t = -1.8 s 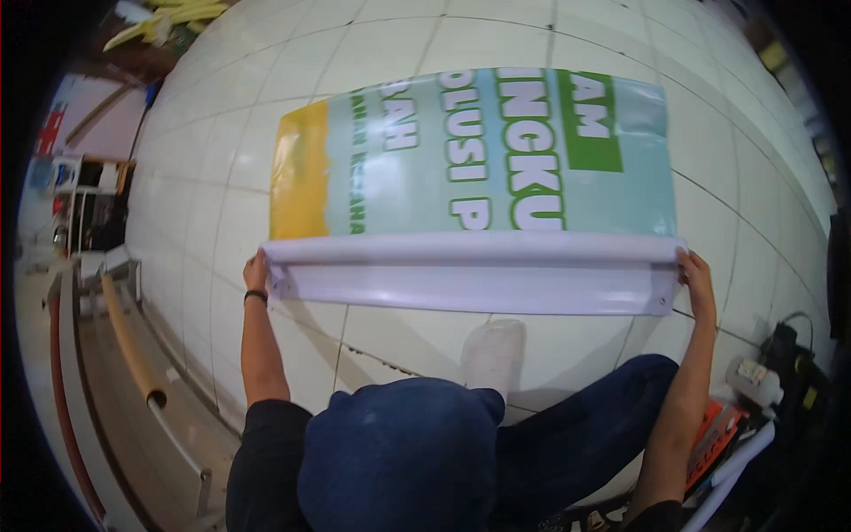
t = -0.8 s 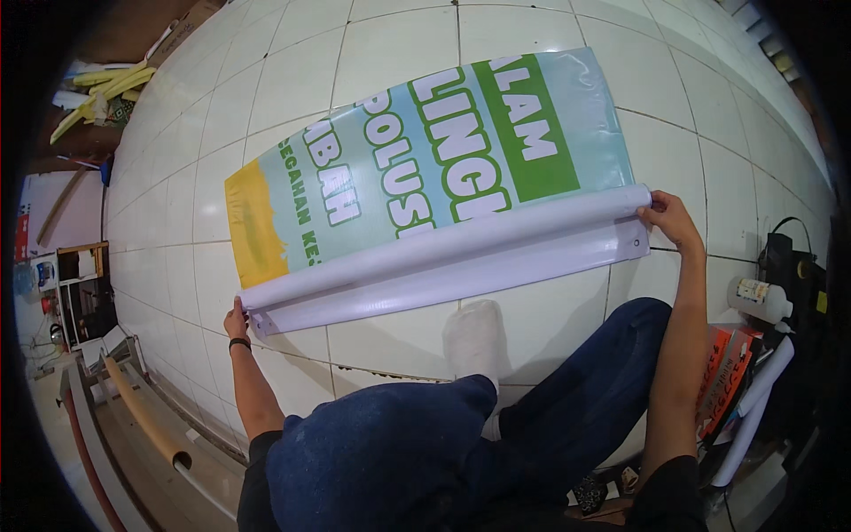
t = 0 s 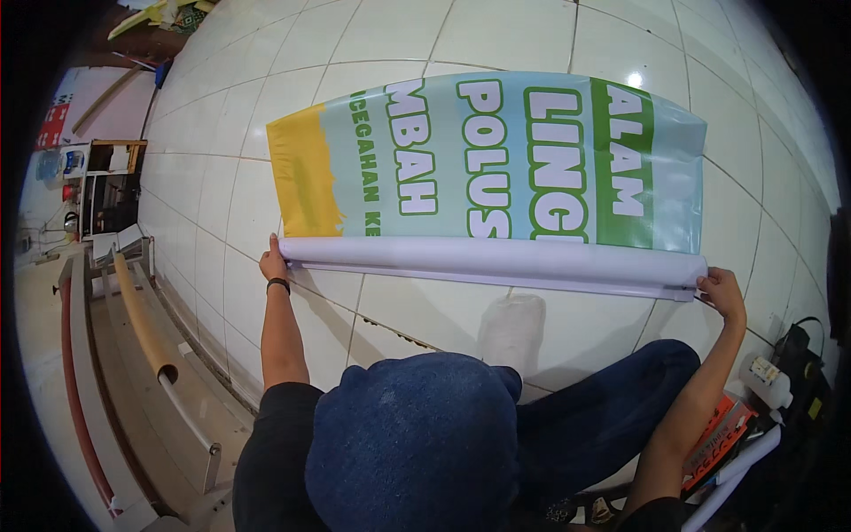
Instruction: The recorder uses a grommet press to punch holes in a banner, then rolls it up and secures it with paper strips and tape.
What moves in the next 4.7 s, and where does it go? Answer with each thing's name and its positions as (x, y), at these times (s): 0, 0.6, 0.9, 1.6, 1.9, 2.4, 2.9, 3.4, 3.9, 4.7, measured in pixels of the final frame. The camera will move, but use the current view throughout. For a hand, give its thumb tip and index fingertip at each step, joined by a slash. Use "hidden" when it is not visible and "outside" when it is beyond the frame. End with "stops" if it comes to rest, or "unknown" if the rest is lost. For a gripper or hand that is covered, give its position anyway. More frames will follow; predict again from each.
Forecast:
printed vinyl banner with white back: (485, 199) (512, 205) (514, 208) (511, 217) (510, 223) (515, 229) (543, 146) (541, 141) (531, 153) (522, 174)
left hand: (274, 234)/(282, 253) (270, 220)/(274, 231) (275, 216)/(280, 226) (270, 222)/(274, 237) (272, 229)/(272, 238) (279, 224)/(281, 240) (232, 121)/(238, 129) (305, 197)/(305, 204) (298, 215)/(305, 218) (303, 210)/(304, 223)
right hand: (700, 277)/(698, 280) (698, 251)/(697, 258) (705, 234)/(702, 235) (702, 244)/(700, 244) (697, 265)/(699, 258) (707, 254)/(705, 258) (767, 146)/(761, 167) (721, 254)/(717, 261) (735, 262)/(732, 260) (726, 259)/(728, 259)

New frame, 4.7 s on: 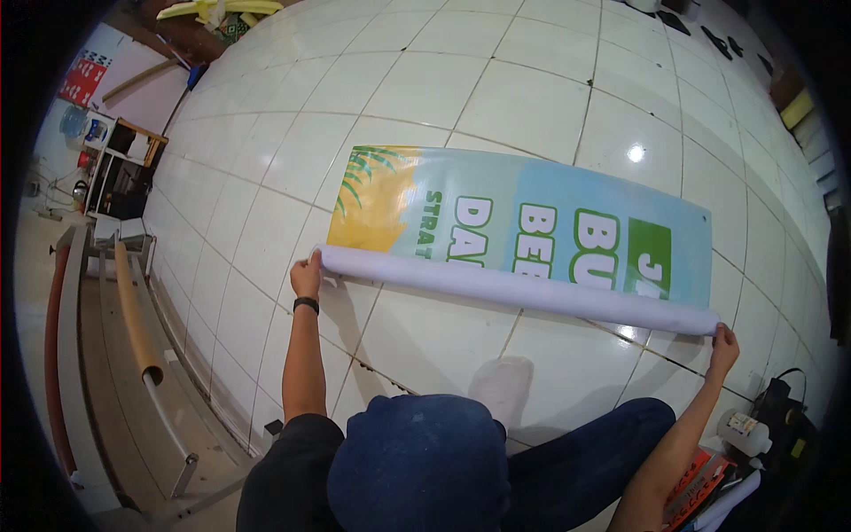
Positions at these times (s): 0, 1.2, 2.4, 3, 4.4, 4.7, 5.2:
printed vinyl banner with white back: (525, 246) (607, 290) (544, 299) (518, 234) (560, 295) (559, 322) (559, 323)
left hand: (316, 251)/(314, 262) (469, 321)/(445, 300) (377, 291)/(341, 277) (479, 237)/(468, 251) (566, 253)/(576, 252) (571, 253)/(586, 256) (568, 244)/(578, 247)
right hand: (709, 325)/(710, 325) (433, 286)/(462, 272) (695, 299)/(705, 320) (689, 264)/(688, 271) (531, 465)/(537, 468) (555, 489)/(548, 498) (520, 478)/(529, 479)

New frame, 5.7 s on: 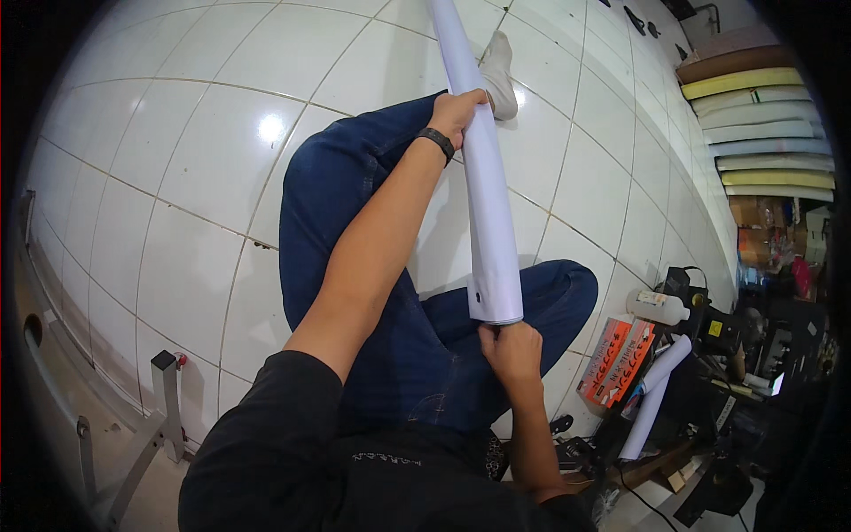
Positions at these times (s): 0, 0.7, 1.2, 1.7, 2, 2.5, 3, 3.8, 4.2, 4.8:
printed vinyl banner with white back: (484, 166) (484, 159) (478, 150) (500, 26) hidden hidden (568, 187) (468, 155) (463, 149) (460, 154)
left hand: (486, 94)/(480, 102) (482, 96)/(478, 102) (469, 91)/(486, 98) outside unknown
right hand: (482, 327)/(489, 333) (487, 344)/(497, 317) (480, 339)/(481, 321) (522, 302)/(505, 297) (499, 287)/(484, 278) (757, 380)/(778, 316) (641, 362)/(664, 334) (523, 313)/(517, 292) (534, 318)/(515, 290) (524, 296)/(503, 275)

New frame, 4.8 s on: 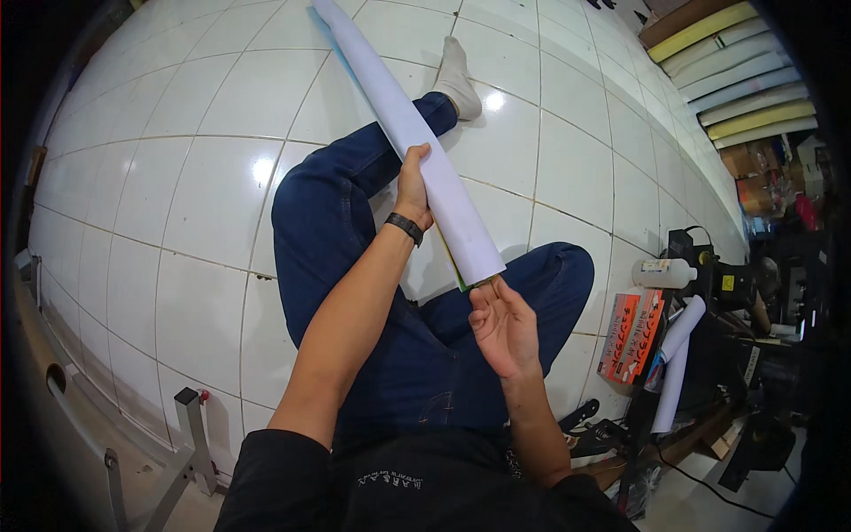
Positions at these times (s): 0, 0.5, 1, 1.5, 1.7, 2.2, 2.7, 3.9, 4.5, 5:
printed vinyl banner with white back: (425, 160) (425, 151) (415, 156) (391, 151) (390, 149) (399, 165) (435, 306) (419, 331) stops
short white paper roll: (682, 327) (682, 327) (682, 327) (682, 327) (682, 327) (682, 327) (681, 325) (514, 214) (674, 332) (674, 332)
left hand: (427, 144)/(441, 155) (444, 138)/(438, 149) (427, 136)/(434, 148) (414, 129)/(427, 142) (412, 125)/(424, 138) (400, 127)/(424, 139) (373, 243)/(383, 244) (532, 220)/(521, 208) (495, 286)/(498, 261) (476, 284)/(480, 260)
right hand: (506, 281)/(484, 264) (498, 286)/(491, 279) (507, 285)/(493, 279) (484, 268)/(474, 276) (492, 289)/(496, 282) (499, 299)/(505, 253) (658, 350)/(666, 347) (517, 268)/(494, 242) (676, 338)/(681, 331) (651, 351)/(653, 359)

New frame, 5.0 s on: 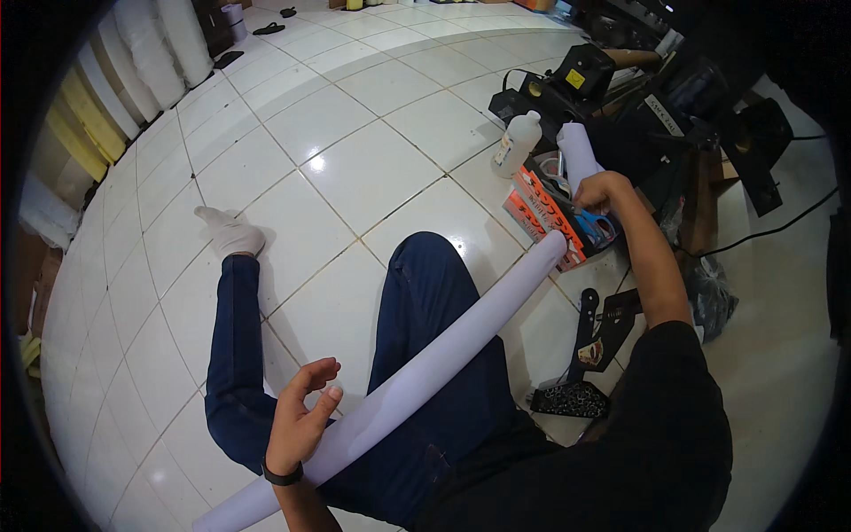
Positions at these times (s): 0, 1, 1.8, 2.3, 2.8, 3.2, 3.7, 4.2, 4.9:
white paper strip: hidden (453, 277) (377, 232) (349, 269) (360, 257) (356, 244) (337, 248) (305, 251) (303, 248)
blue-handled scissors: (594, 227) (594, 227) hidden hidden (561, 311) (551, 330) (379, 291) (289, 296) (284, 292)
left hand: (338, 389)/(332, 364) (412, 362)/(359, 295) (330, 313)/(306, 270) (307, 327)/(286, 301) (307, 289)/(290, 291) (325, 304)/(304, 298) (290, 288)/(284, 287) (247, 268)/(252, 273) (234, 261)/(239, 258)
right hand: (579, 211)/(588, 213) (479, 262)/(474, 253) (455, 187)/(469, 161) (545, 294)/(552, 278) (564, 320)/(569, 306) (541, 335)/(544, 328) (390, 310)/(381, 302) (300, 300)/(301, 311) (295, 307)/(293, 308)

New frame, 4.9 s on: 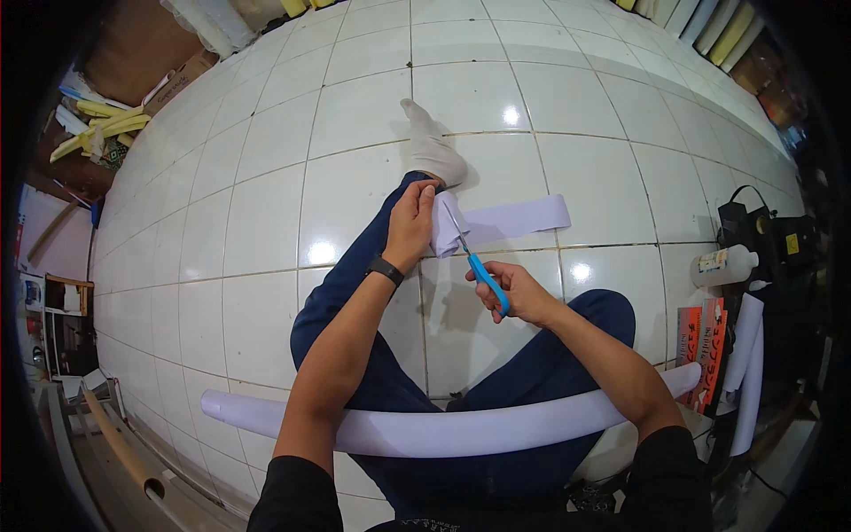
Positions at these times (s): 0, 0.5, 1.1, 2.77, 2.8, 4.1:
white paper strip: (505, 219) (507, 220) (511, 219) (523, 237) (523, 237) (540, 319)
blue-handled scissors: (476, 265) (477, 267) (481, 265) (732, 376) (728, 375) (722, 405)
left hand: (432, 187)/(436, 186) (443, 192)/(441, 182) (443, 210)/(444, 182) (467, 313)/(473, 266) (460, 300)/(465, 256) (531, 357)/(533, 345)
right hand: (476, 285)/(465, 277) (476, 287)/(467, 281) (478, 283)/(472, 285) (721, 395)/(741, 378) (719, 398)/(738, 378) (541, 372)/(523, 361)

